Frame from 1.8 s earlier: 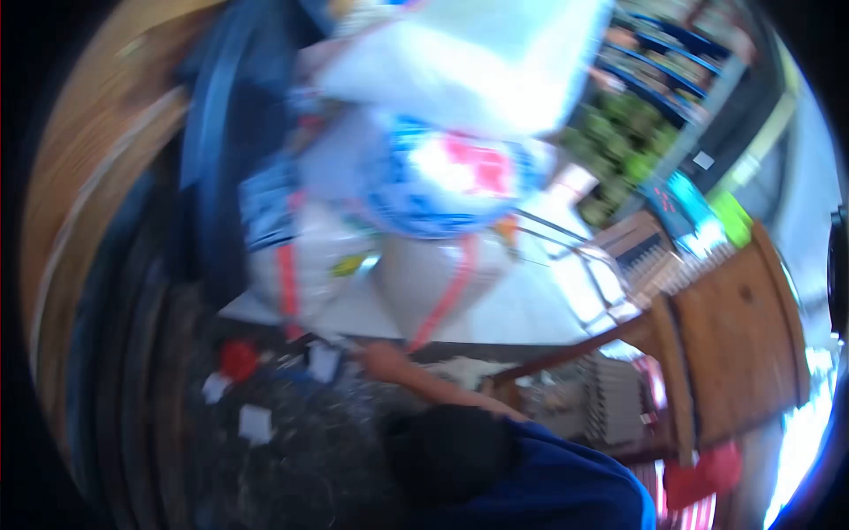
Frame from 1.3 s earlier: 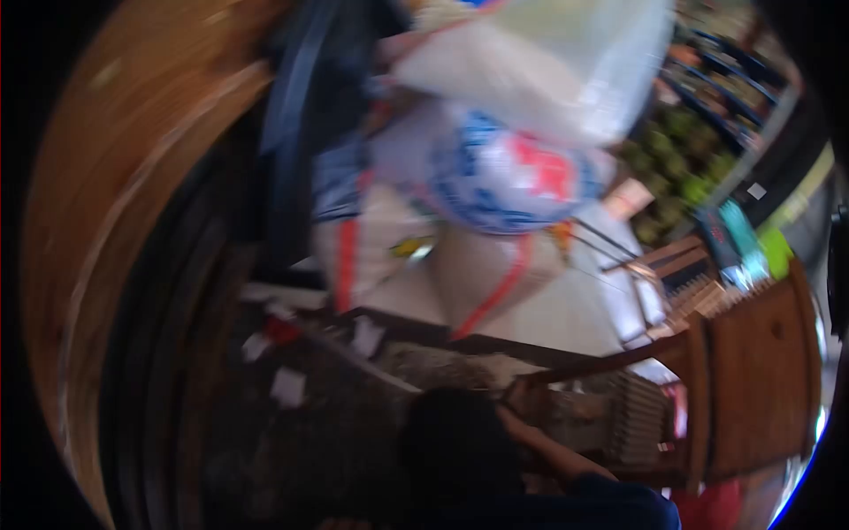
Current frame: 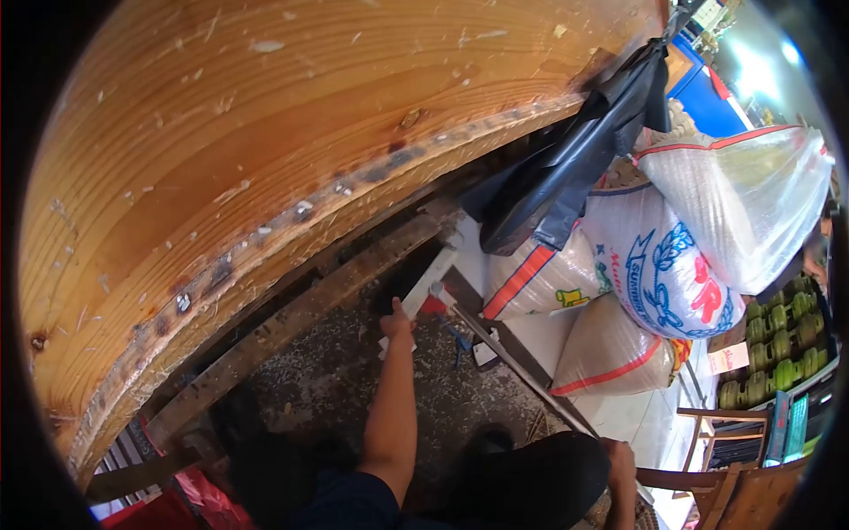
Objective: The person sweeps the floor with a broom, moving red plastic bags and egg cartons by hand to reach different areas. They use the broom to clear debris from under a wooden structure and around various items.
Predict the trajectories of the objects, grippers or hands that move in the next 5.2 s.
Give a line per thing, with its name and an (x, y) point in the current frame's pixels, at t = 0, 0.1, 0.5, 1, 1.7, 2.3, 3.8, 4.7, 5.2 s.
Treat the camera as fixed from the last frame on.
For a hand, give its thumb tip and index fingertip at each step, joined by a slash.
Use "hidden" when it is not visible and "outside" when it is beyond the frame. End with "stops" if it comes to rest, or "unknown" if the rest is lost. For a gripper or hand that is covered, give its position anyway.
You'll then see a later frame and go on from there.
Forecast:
broom with metal handle and white head: (511, 362) (496, 358) (483, 363) (434, 309) (445, 306) (464, 318) (453, 321) (510, 365) (523, 351)
left hand: (396, 296)/(402, 315) (384, 293)/(393, 312) (388, 289)/(376, 307) (495, 315)/(499, 316) (481, 432)/(483, 408) (421, 348)/(424, 331) (501, 404)/(517, 378) outside outside
right hand: (589, 446)/(601, 451) (578, 449)/(588, 453) (561, 458)/(565, 466) (468, 353)/(472, 352) (470, 338)/(474, 336) (512, 391)/(513, 387) (503, 366)/(501, 357) (564, 445)/(559, 449) (595, 441)/(586, 431)

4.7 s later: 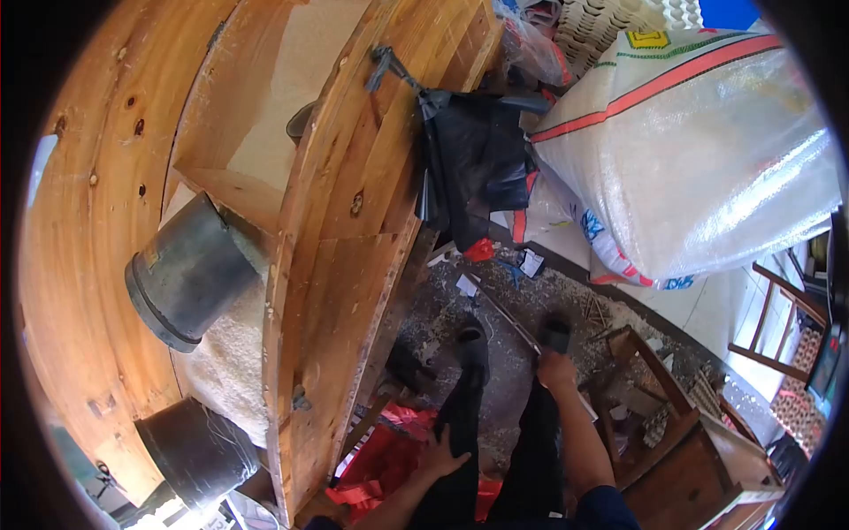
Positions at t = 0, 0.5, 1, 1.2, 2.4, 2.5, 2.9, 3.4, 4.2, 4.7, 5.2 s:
broom with metal handle and white head: (504, 313) (503, 308) (507, 308) (529, 322) (443, 315) (431, 350) (416, 419) (390, 421) (419, 430) (501, 402) (523, 372)
left hand: (467, 456)/(444, 424) (470, 460)/(453, 439) (479, 463)/(463, 446) (480, 462)/(463, 446) (469, 453)/(456, 436) (468, 456)/(457, 436) (469, 460)/(456, 442) (475, 459)/(460, 441) (480, 458)/(466, 443) (454, 370)/(464, 373) (463, 414)/(448, 400)
right hand: (542, 362)/(547, 361) (550, 367)/(552, 356) (551, 336)/(555, 338) (583, 358)/(587, 365) (473, 393)/(473, 358) (460, 422)/(456, 387) (467, 470)/(453, 448) (411, 442)/(401, 430) (456, 466)/(450, 459) (530, 496)/(533, 502) (549, 460)/(551, 466)

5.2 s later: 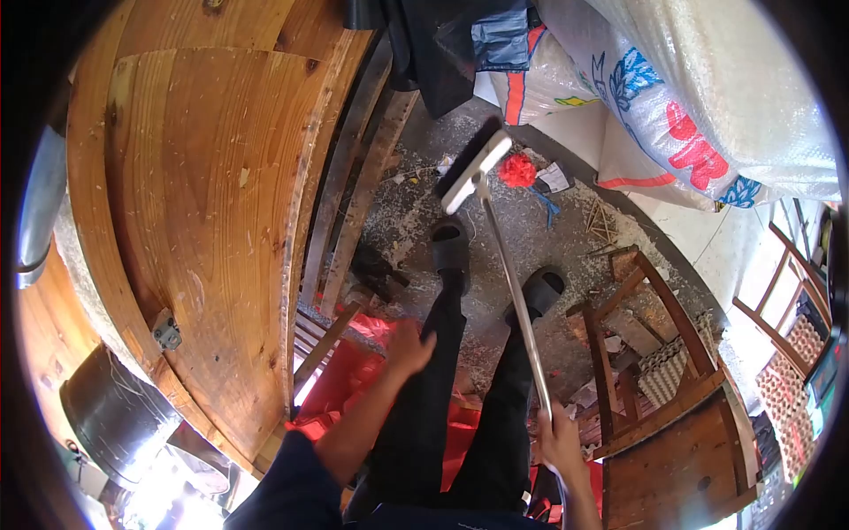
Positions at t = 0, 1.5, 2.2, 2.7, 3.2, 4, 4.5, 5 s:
broom with metal handle and white head: (513, 285) (469, 177) (500, 187) (491, 211) (477, 224) (457, 338) (459, 356) (438, 270)
left hand: (434, 335)/(416, 314) (449, 395)/(430, 372) (432, 381)/(416, 360) (426, 377)/(411, 357) (420, 371)/(407, 354) (428, 358)/(417, 348) (382, 296)/(398, 299) (449, 416)/(431, 389)
right hand: (542, 411)/(543, 418) (511, 226)/(526, 238) (553, 250)/(571, 268) (538, 283)/(555, 299) (517, 307)/(533, 320) (507, 431)/(513, 435) (517, 465)/(527, 472) (493, 318)/(507, 323)

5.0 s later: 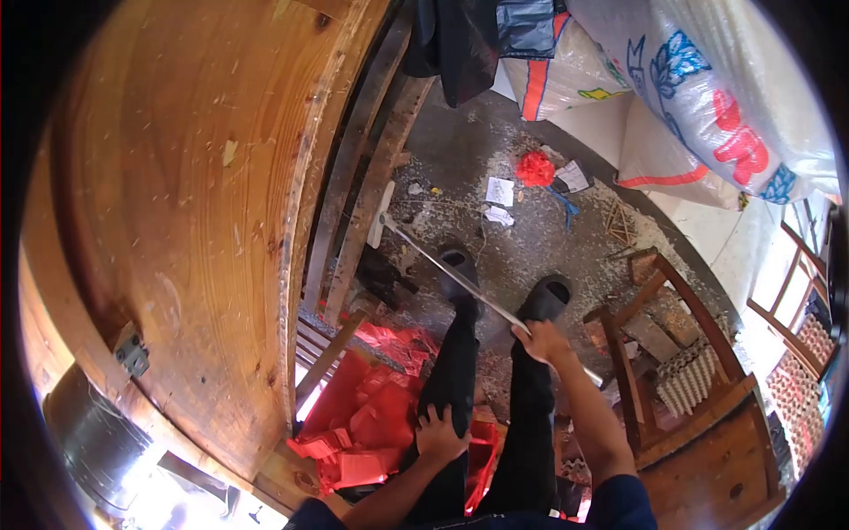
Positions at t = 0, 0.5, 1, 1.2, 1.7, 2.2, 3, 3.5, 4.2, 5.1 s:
broom with metal handle and white head: (454, 276) (415, 256) (411, 242) (438, 264) (411, 240) (433, 265) (460, 282) (449, 281) (464, 266) (524, 301)
left hand: (467, 433)/(446, 405) (463, 430)/(444, 404) (460, 429)/(442, 405) (457, 426)/(441, 402) (453, 425)/(436, 400) (449, 421)/(433, 398) (449, 418)/(432, 397) (447, 418)/(431, 397) (449, 419)/(433, 398) (436, 397)/(420, 374)
right hand: (515, 327)/(529, 332) (441, 282)/(453, 291) (434, 263)/(448, 273) (484, 321)/(497, 330) (432, 261)/(448, 272) (479, 318)/(493, 327) (508, 350)/(521, 358) (490, 342)/(505, 352) (510, 335)/(523, 346) (572, 433)/(580, 444)

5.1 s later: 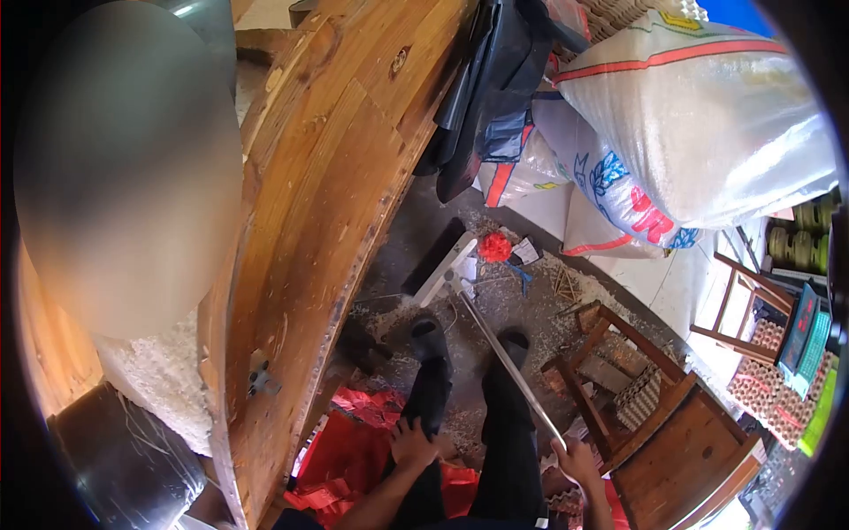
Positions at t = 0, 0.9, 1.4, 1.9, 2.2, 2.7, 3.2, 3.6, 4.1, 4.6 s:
broom with metal handle and white head: (499, 350) (494, 249) (468, 242) (431, 222) (428, 216) (462, 246) (479, 252) (481, 260) (447, 236) (429, 217)
left hand: (432, 437)/(416, 419) (479, 336)/(476, 336) (407, 291)/(398, 282) (442, 339)/(435, 321) (440, 333)/(433, 315) (437, 327)/(435, 309) (460, 243)/(434, 226) (432, 244)/(433, 228) (459, 363)/(461, 342) (453, 340)/(452, 323)
right hand: (553, 441)/(561, 453) (561, 322)/(570, 323) (508, 289)/(517, 287) (445, 235)/(448, 231) (440, 220)/(441, 213) (517, 275)/(516, 266) (529, 302)/(529, 306) (532, 298)/(531, 307) (478, 261)/(482, 276) (437, 222)/(452, 223)

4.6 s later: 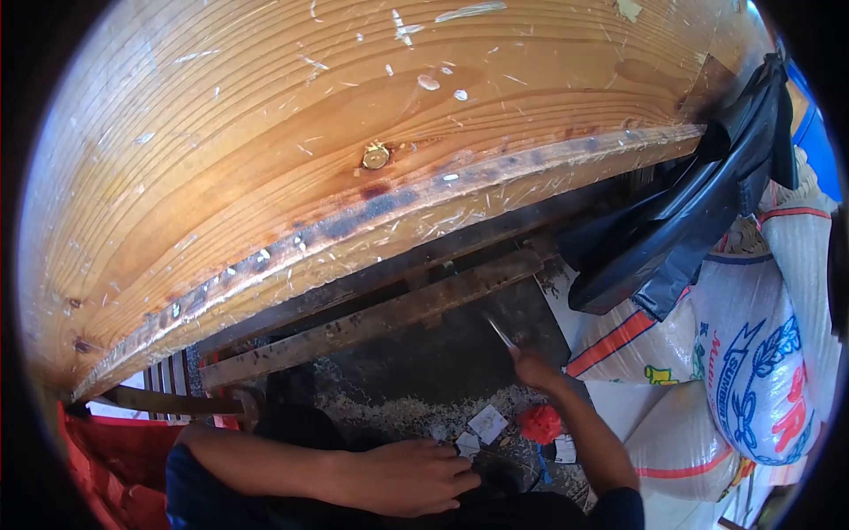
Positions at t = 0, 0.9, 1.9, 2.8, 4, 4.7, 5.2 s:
broom with metal handle and white head: (501, 335) (504, 355) (536, 384) (574, 431) (516, 429) (402, 407) (411, 412)
left hand: (454, 505)/(470, 480) (396, 355)/(410, 361) (364, 316)/(378, 309) (366, 319)/(379, 313) (343, 334)/(356, 330) (349, 335)/(358, 332) (352, 337)/(360, 334)
right hand: (510, 345)/(519, 362) (528, 384)/(534, 390) (580, 426)/(589, 431) (640, 465)/(647, 470) (577, 467)/(587, 465) (433, 454)/(442, 447) (448, 459)/(455, 454)

